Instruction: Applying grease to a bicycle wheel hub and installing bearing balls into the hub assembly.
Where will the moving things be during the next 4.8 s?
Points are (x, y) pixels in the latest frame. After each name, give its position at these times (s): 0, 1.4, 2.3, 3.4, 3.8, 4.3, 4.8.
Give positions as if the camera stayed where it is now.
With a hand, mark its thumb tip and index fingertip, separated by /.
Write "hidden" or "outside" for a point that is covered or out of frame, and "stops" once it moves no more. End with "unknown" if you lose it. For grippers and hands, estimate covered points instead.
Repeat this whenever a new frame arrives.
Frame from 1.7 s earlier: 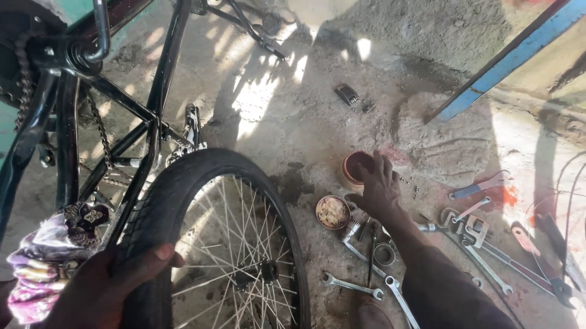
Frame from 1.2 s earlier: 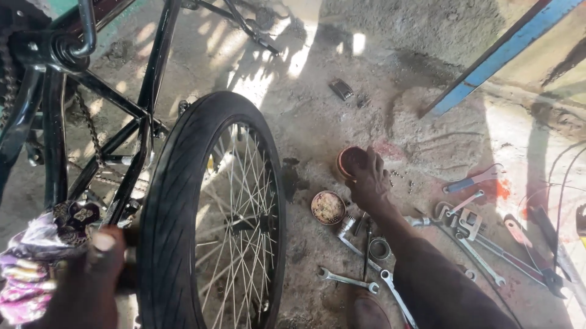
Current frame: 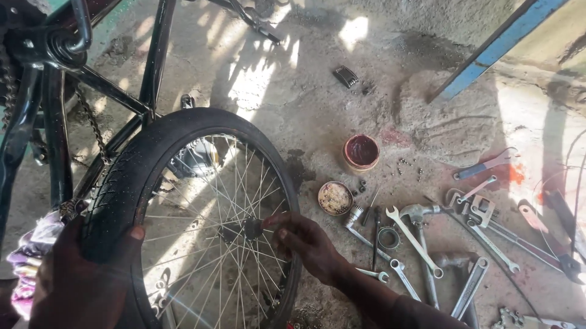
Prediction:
spoked bicycle wheel with black tire: (201, 233) (211, 262) (201, 245) (206, 213) stops
left hand: (134, 235)/(98, 231) (51, 212)/(99, 212) (132, 228)/(131, 233) (153, 263)/(139, 246) (152, 264)/(137, 246) (156, 267)/(142, 246) (158, 268)/(144, 247)
right hand: (280, 236)/(267, 226) (324, 213)/(317, 198) (317, 214)/(309, 201) (282, 230)/(268, 207) (281, 233)/(268, 207) (287, 223)/(270, 207) (288, 218)/(268, 207)

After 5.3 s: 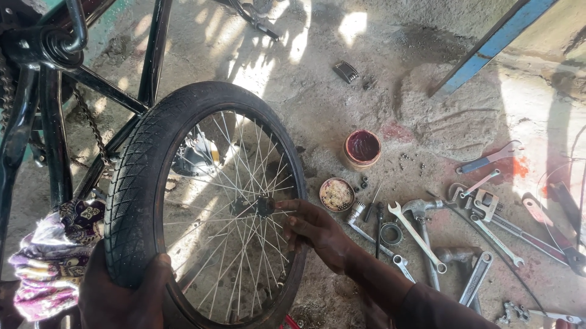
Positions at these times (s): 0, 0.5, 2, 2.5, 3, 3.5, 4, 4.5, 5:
left hand: (159, 268)/(142, 244) (164, 274)/(144, 245) (180, 272)/(156, 245) (181, 269)/(151, 229) (181, 269)/(159, 238) (181, 267)/(155, 236) (180, 268)/(158, 243) (177, 271)/(154, 242) (175, 271)/(144, 237)
right hand: (288, 223)/(275, 207) (324, 189)/(329, 177) (340, 205)/(331, 184) (328, 191)/(325, 175) (329, 195)/(327, 173) (326, 190)/(321, 174) (327, 183)/(337, 163) (323, 204)/(332, 163) (329, 206)/(339, 155)

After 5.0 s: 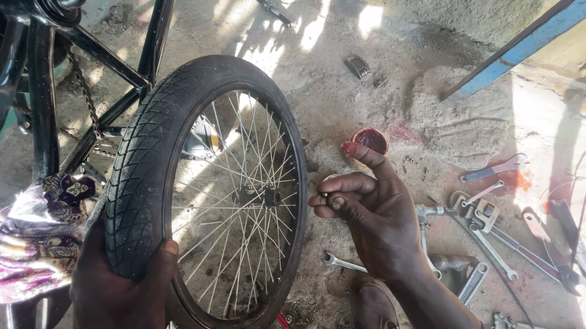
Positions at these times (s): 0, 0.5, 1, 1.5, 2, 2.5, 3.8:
small steel bearing ball: (324, 195) (333, 200) (333, 203) (334, 206) (340, 204) (341, 215) hidden
left hand: (165, 257)/(134, 218) (165, 256)/(133, 217) (165, 257)/(132, 216) (164, 256)/(134, 220) (163, 256)/(132, 218) (163, 257)/(131, 216) (180, 245)/(158, 222)
right hand: (339, 200)/(352, 148) (343, 205)/(349, 152) (339, 207)/(340, 152) (344, 205)/(344, 151) (348, 202)/(344, 150) (352, 207)/(348, 151) (339, 209)/(335, 186)

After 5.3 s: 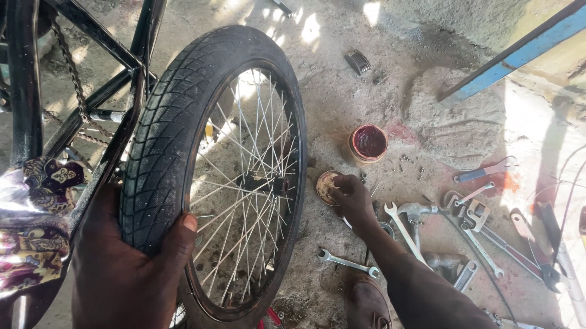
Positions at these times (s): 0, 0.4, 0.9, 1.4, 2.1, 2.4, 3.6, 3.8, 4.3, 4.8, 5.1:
spoked bicycle wheel with black tire: (218, 182) (209, 179) (197, 183) (195, 184) (196, 182) (195, 181) (194, 182) stops
left hand: (182, 227)/(161, 201) (153, 221)/(124, 202) (118, 228)/(81, 219) (115, 228)/(85, 226) (116, 231)/(88, 225) (116, 226)/(87, 222) (114, 230)/(86, 221) (114, 231)/(84, 223) (112, 230)/(87, 224) stops
right hand: (331, 192)/(335, 183) (320, 192)/(326, 188) (282, 200)/(269, 188) (280, 198)/(265, 186) (279, 185)/(262, 189) (284, 186)/(265, 188) (263, 209)/(261, 187) (264, 212)/(261, 189) (266, 208)/(260, 190) (318, 194)/(320, 179) (329, 214)/(332, 186)

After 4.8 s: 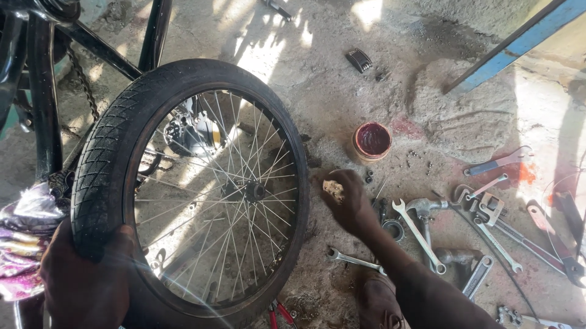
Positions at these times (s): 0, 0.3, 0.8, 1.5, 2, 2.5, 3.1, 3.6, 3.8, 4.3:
right hand: (321, 196)/(323, 181) (337, 214)/(338, 186) (347, 198)/(352, 186) (342, 201)/(347, 190) (277, 218)/(276, 206) (259, 234)/(262, 186) (256, 230)/(257, 190) (269, 224)/(256, 195) (269, 221)/(259, 198) (271, 217)/(268, 195)

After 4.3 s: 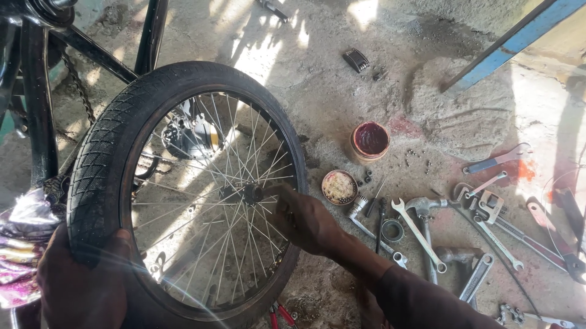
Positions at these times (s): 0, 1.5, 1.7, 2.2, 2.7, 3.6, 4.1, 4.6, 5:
spoked bicycle wheel with black tire: (193, 195) (203, 189) (203, 192) (205, 191) (203, 190) (216, 208) (275, 253) (257, 262) (246, 254)
left hand: (121, 243)/(101, 233) (149, 247)/(128, 225) stops
right hand: (269, 217)/(265, 195) (333, 209)/(329, 190) (332, 211)/(328, 191) (331, 209)/(328, 188) (330, 202)/(331, 187) (389, 175)/(381, 179) (410, 209)/(395, 214) (360, 207)/(363, 201) (347, 197)/(351, 188)

